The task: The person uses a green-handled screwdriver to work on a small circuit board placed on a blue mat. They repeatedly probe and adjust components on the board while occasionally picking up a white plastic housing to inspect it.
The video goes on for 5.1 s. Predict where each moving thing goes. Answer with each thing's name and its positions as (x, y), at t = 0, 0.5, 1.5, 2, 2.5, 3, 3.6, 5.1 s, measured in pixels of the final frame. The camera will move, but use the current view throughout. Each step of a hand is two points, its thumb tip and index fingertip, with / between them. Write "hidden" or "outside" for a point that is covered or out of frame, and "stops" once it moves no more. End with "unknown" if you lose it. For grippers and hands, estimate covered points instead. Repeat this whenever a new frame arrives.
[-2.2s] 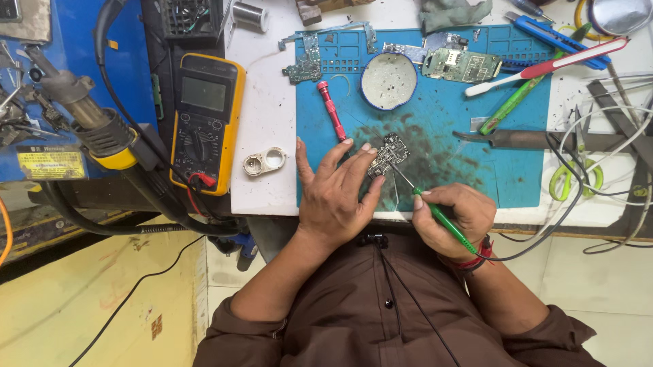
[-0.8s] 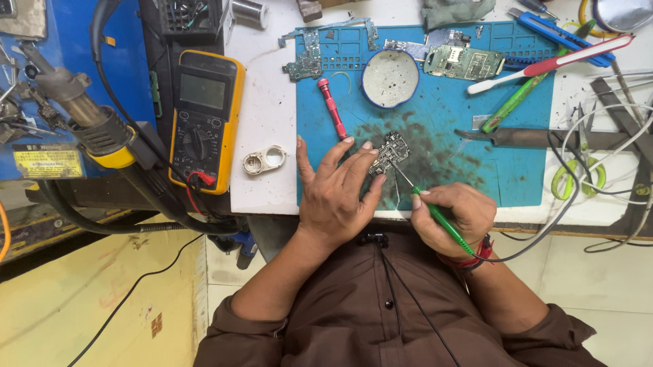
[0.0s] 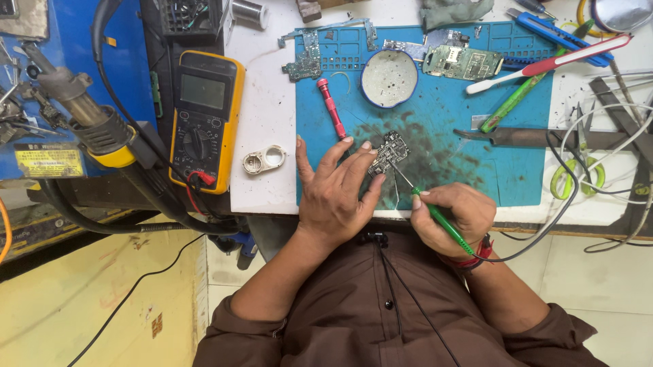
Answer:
green-handled probe tool with cord: (436, 212) (436, 211) (436, 211) (451, 203) (423, 172) (429, 169) (454, 187) (436, 202)
left hand: (380, 178)/(371, 154) (381, 178)/(372, 153) (381, 178)/(372, 154) (394, 186)/(379, 160) outside outside (386, 175)/(382, 138) (388, 164)/(378, 144)
right hand: (417, 197)/(428, 195) (419, 195)/(429, 192) (418, 196)/(429, 194) (431, 184)/(437, 173) (385, 180)/(414, 145) (404, 172)/(417, 146) (440, 177)/(443, 154) (417, 186)/(427, 181)

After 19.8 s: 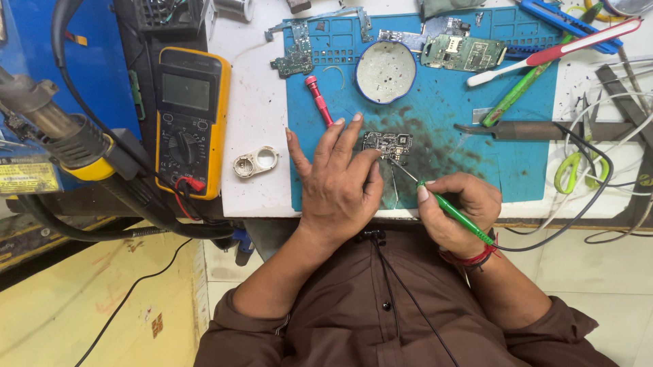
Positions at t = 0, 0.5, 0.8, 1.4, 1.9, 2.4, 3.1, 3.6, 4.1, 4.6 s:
green-handled probe tool with cord: (443, 203) (443, 203) (443, 201) (441, 201) (452, 200) (459, 197) (468, 198) (458, 197) (441, 207) (434, 205)
small dark circuit board: (388, 144) (388, 144) (388, 145) (388, 145) (388, 147) (386, 154) (383, 159) stops
left hand: (377, 168)/(375, 157) (377, 168)/(375, 157) (377, 168)/(375, 157) (377, 169)/(375, 158) (378, 170)/(375, 158) (403, 182)/(362, 145) (387, 187)/(387, 138) (388, 191)/(375, 142) (382, 190)/(358, 165) (383, 185)/(363, 164)
right hand: (425, 186)/(433, 186) (425, 185)/(433, 185) (425, 185)/(433, 185) (422, 186)/(429, 184) (433, 184)/(442, 178) (449, 191)/(463, 176) (459, 191)/(472, 180) (446, 190)/(460, 179) (421, 193)/(430, 187) (415, 191)/(424, 188)

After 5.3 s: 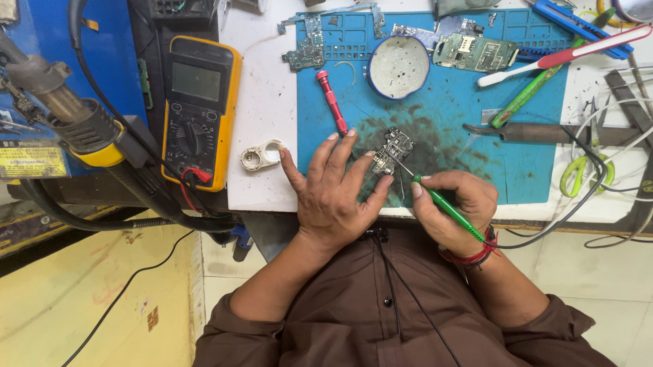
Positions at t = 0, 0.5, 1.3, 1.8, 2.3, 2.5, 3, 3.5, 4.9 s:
green-handled probe tool with cord: (437, 199) (436, 199) (435, 200) (438, 197) (442, 198) (474, 188) (465, 209) (464, 198) (449, 193)
right hand: (418, 184)/(426, 181) (418, 185)/(426, 181) (418, 186)/(425, 182) (418, 184)/(427, 180) (423, 184)/(432, 181) (458, 173)/(464, 170) (455, 199)/(455, 187) (444, 187)/(456, 179) (423, 177)/(433, 176)

